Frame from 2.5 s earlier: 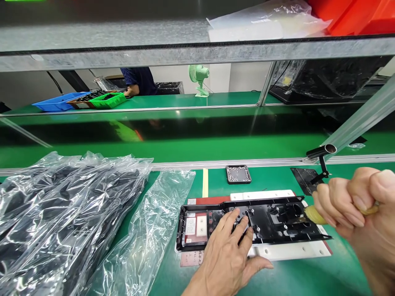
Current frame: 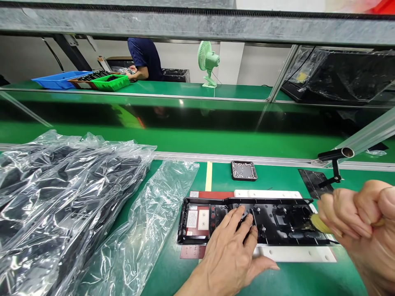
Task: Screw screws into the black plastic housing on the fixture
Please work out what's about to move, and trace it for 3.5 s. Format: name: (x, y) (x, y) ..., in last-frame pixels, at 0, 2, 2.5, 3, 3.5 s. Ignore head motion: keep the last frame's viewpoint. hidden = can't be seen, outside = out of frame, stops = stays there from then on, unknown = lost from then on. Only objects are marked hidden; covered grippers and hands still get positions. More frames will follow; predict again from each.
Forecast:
yellow corded electric screwdriver: (331, 224) hidden (337, 207) (326, 203) (336, 198)

